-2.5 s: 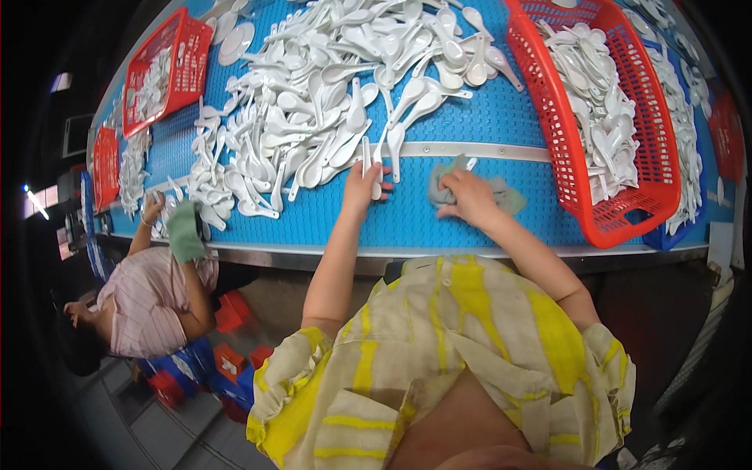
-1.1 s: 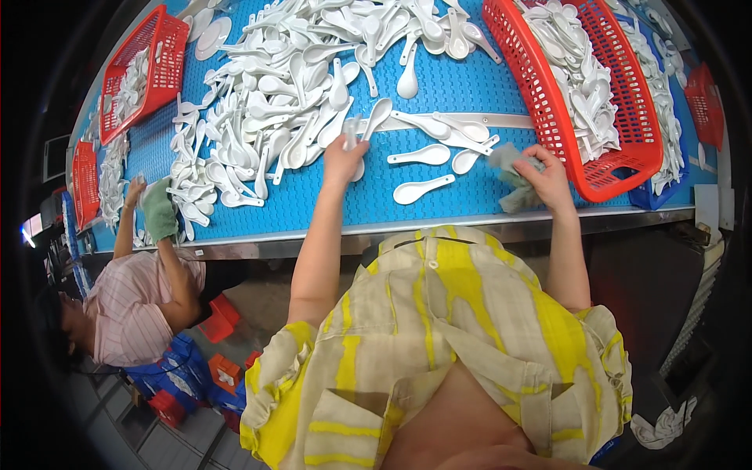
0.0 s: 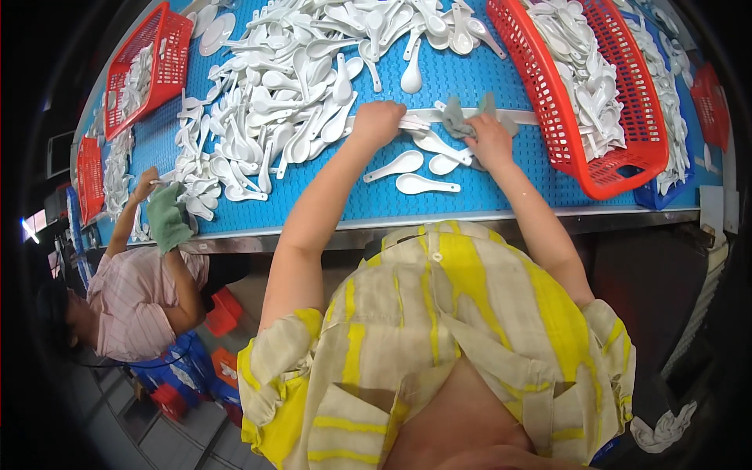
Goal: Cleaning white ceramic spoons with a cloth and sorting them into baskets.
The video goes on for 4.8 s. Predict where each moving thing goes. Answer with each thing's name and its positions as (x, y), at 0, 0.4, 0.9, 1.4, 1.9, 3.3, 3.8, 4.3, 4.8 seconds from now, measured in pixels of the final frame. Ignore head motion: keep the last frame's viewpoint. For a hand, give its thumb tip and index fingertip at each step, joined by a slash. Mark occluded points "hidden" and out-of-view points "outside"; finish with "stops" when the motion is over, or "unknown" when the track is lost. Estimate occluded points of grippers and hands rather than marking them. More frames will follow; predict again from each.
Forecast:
grey-green cloth: (472, 120) (427, 87) (423, 115) (329, 119) (312, 132) (364, 94) (381, 134) (324, 201) (319, 151)
bunch of white ceramic spoons: (405, 122) (363, 146) (328, 158) (290, 189) (293, 189) (291, 199) (290, 197) (314, 197) (283, 203)
left hand: (396, 129)/(401, 114) (363, 130)/(372, 135) (330, 152)/(337, 146) (293, 178)/(292, 172) (293, 181)/(295, 177) (292, 191)/(294, 188) (288, 197)/(291, 195) (319, 186)/(322, 181) (270, 190)/(280, 190)
right hand: (463, 140)/(467, 122) (411, 77)/(430, 56) (425, 128)/(445, 106) (346, 147)/(339, 126) (324, 144)/(331, 121) (391, 116)/(384, 98) (387, 162)/(391, 139) (341, 196)/(344, 178) (347, 155)/(339, 145)

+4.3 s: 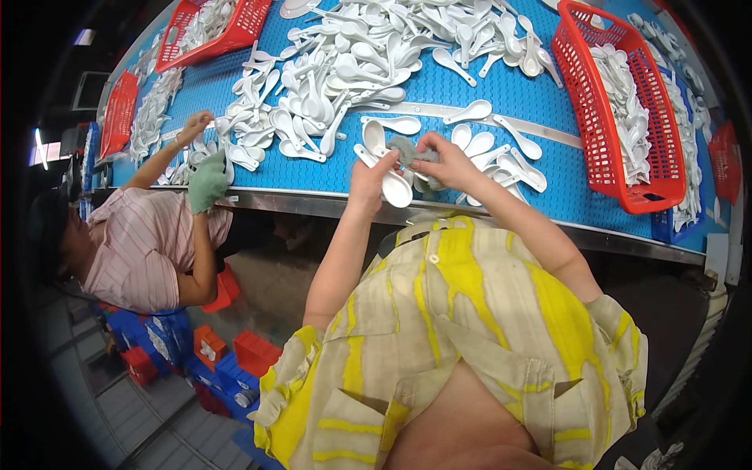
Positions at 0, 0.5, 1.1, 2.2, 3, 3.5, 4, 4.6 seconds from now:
grey-green cloth: (414, 159) (401, 123) (565, 175) (574, 187) stops
bunch of white ceramic spoons: (384, 164) (344, 167) (405, 130) (389, 136) (398, 152) (376, 146) (384, 149) (382, 142)
bunch of white ceramic spoons: hidden hidden hidden (519, 133) (458, 93) (450, 138) (499, 118) (628, 91)
left hand: (394, 154)/(394, 153) (335, 151)/(343, 154) (412, 139)/(399, 131) (392, 151)/(385, 140) (392, 165)/(385, 149) (379, 154)/(372, 142) (389, 152)/(378, 143) (387, 146)/(377, 138)
right hand: (414, 168)/(419, 153) (415, 139)/(410, 128) (554, 195)/(563, 170) (529, 150)/(527, 130) (471, 106)/(469, 93) (465, 154)/(454, 126) (510, 124)/(512, 109) (626, 102)/(645, 92)

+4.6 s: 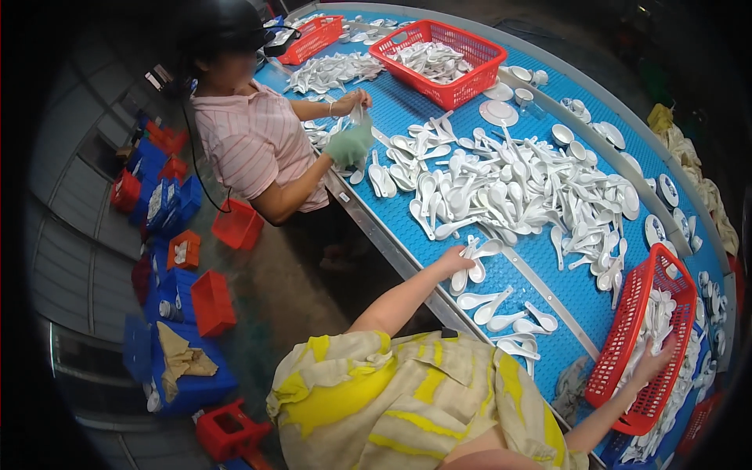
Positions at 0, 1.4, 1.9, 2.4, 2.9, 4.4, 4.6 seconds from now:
bunch of white ceramic spoons: (472, 258) (469, 258) (468, 257) (467, 259) (477, 272) (616, 337) (654, 359)
bunch of white ceramic spoons: hidden (562, 319) (654, 342) hidden hidden hidden hidden
white ceramic spoon: hidden (520, 303) (520, 303) (528, 296) (536, 319) hidden hidden
left hand: (474, 265)/(471, 253) (470, 261)/(470, 253) (469, 259)/(468, 251) (469, 261)/(467, 252) (474, 272)/(476, 264) (493, 260)/(492, 257) (455, 255)/(455, 250)
right hand: (651, 339)/(670, 337) (569, 308)/(573, 305) (641, 332)/(661, 335) (530, 308)/(532, 304) (532, 334)/(545, 323) (642, 336)/(631, 315) (681, 356)/(671, 345)

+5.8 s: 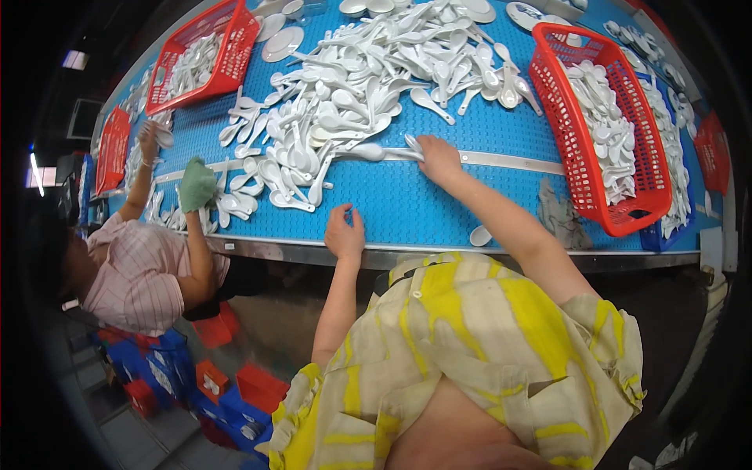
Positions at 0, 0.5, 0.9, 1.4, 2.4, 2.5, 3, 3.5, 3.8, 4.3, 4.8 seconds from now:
white ceramic spoon: (483, 235) (483, 235) (482, 234) (638, 144) hidden hidden hidden hidden hidden hidden hidden
bunch of white ceramic spoons: (410, 148) (617, 129) hidden hidden hidden hidden hidden hidden hidden hidden hidden
white ceramic spoon: hidden hidden hidden hidden hidden hidden (485, 208) (508, 177) (532, 106) (531, 136) hidden
left hand: (355, 212)/(350, 208) (356, 209)/(350, 203) (361, 209)/(354, 201) (447, 144)/(442, 124) (480, 76)/(476, 60) (477, 93)/(480, 77) (415, 173)/(431, 155) (430, 225)/(432, 209) (424, 230)/(428, 212) (402, 233)/(393, 224) (400, 205)/(398, 200)
right hand: (422, 164)/(420, 140) (605, 138)/(629, 119) (489, 241)/(486, 223) (614, 157)/(637, 143) (503, 112)/(508, 97) (502, 132)/(507, 115) (498, 210)/(496, 193) (518, 185)/(515, 180) (522, 110)/(530, 117) (541, 150)/(542, 143) (510, 185)/(520, 168)

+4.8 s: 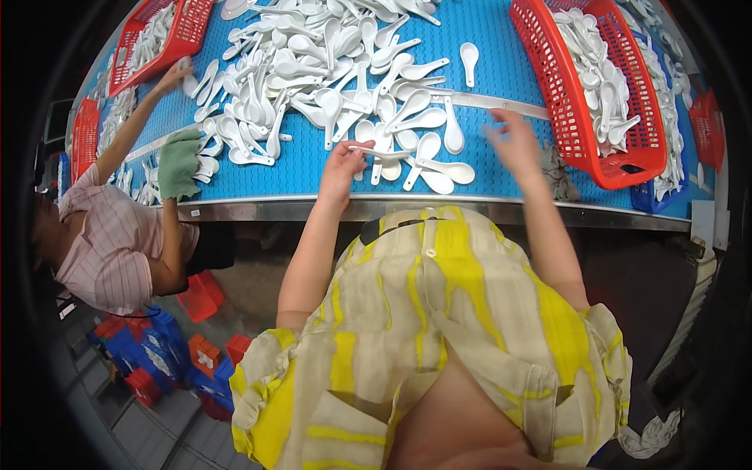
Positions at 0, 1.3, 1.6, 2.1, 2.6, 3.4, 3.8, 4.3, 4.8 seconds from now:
grey-green cloth: (557, 174) (557, 174) (557, 174) (534, 155) (443, 138) (416, 163) (438, 100) (415, 123) (452, 125)
white ceramic spoon: (378, 152) (467, 144) (640, 85) hidden hidden hidden hidden hidden hidden
bunch of white ceramic spoons: hidden hidden hidden (342, 165) (353, 157) (341, 154) (334, 152) (392, 160) (368, 153)
left hand: (364, 151)/(363, 145) (413, 152)/(415, 138) (381, 176)/(363, 156) (326, 146)/(330, 148) (365, 161)/(349, 165) (348, 131)/(349, 135) (331, 152)/(331, 158) (400, 154)/(394, 152) (351, 128)/(361, 133)
right hand: (487, 128)/(499, 110) (472, 141)/(471, 122) (634, 96)/(653, 91) (528, 169)/(530, 154) (451, 155)/(444, 146) (403, 181)/(402, 167) (443, 133)/(439, 118) (429, 139)/(426, 115) (444, 96)/(452, 94)

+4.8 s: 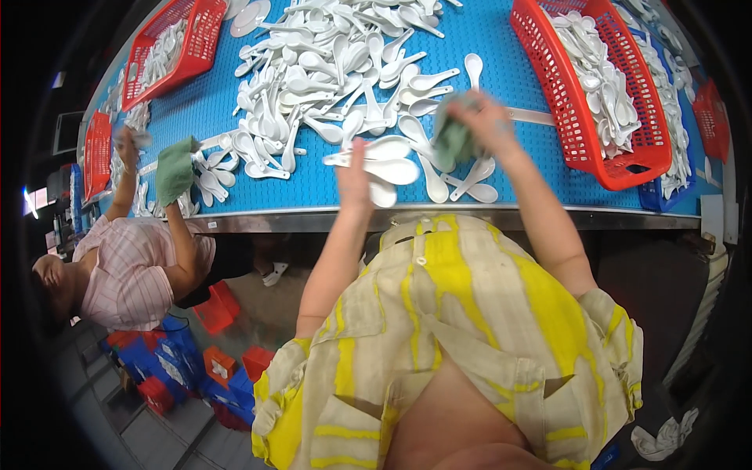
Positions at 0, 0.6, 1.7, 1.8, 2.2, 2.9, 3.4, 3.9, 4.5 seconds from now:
grey-green cloth: (461, 135) (480, 80) (480, 135) (490, 135) (543, 151) stops
bunch of white ceramic spoons: (381, 164) (382, 169) (430, 159) (427, 159) (385, 157) (386, 180) (336, 192) (237, 289) (298, 204)
bunch of white ceramic spoons: hidden hidden hidden hidden (499, 110) (468, 147) (465, 128) (472, 116) (476, 118)
left hand: (363, 141)/(373, 145) (393, 183)/(371, 179) (413, 165)/(420, 153) (411, 168)/(412, 157) (399, 151)/(398, 150) (391, 181)/(390, 167) (344, 188)/(343, 186) (244, 282)/(245, 282) (301, 196)/(303, 194)
right hand: (452, 107)/(460, 104) (472, 97)/(483, 80) (481, 159)/(481, 143) (501, 152)/(503, 135) (501, 122)/(513, 112) (477, 155)/(480, 145) (468, 143)/(473, 124) (468, 129)/(479, 114) (474, 132)/(485, 117)

